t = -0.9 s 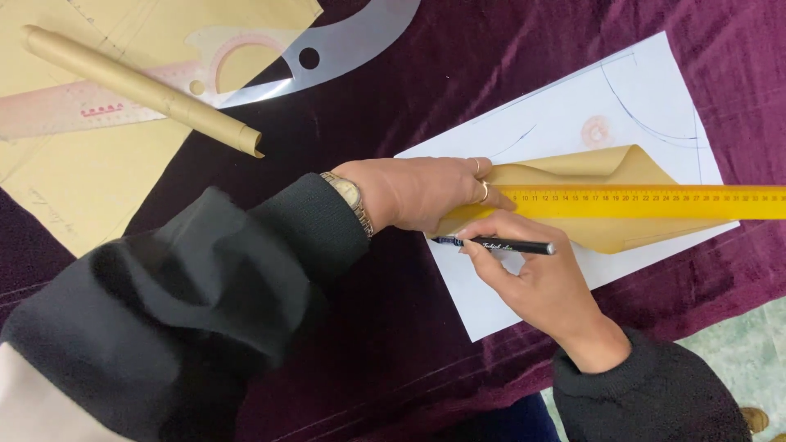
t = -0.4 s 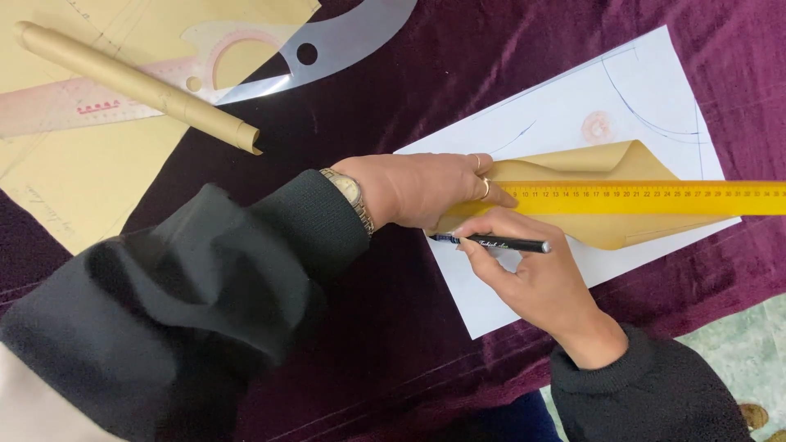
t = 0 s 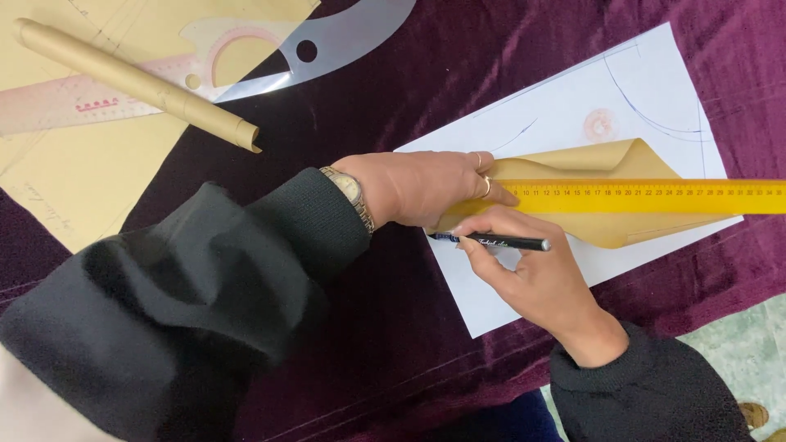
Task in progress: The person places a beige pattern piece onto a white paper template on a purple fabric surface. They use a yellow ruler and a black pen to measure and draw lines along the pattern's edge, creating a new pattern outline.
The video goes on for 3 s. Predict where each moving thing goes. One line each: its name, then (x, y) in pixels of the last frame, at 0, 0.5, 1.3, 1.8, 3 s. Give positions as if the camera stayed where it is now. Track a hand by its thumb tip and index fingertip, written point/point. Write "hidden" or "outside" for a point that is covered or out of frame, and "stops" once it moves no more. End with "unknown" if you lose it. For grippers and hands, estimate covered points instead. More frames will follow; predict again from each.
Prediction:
black pen: (493, 241) (515, 235) (526, 232) (510, 237) (507, 235)
left hand: (432, 225)/(509, 211) (437, 222)/(496, 212) (445, 219)/(497, 210) (445, 223)/(490, 211) (452, 217)/(478, 220)
right hand: (465, 239)/(456, 231) (487, 233)/(479, 225) (494, 227)/(485, 223) (477, 235)/(471, 229) (479, 234)/(473, 235)

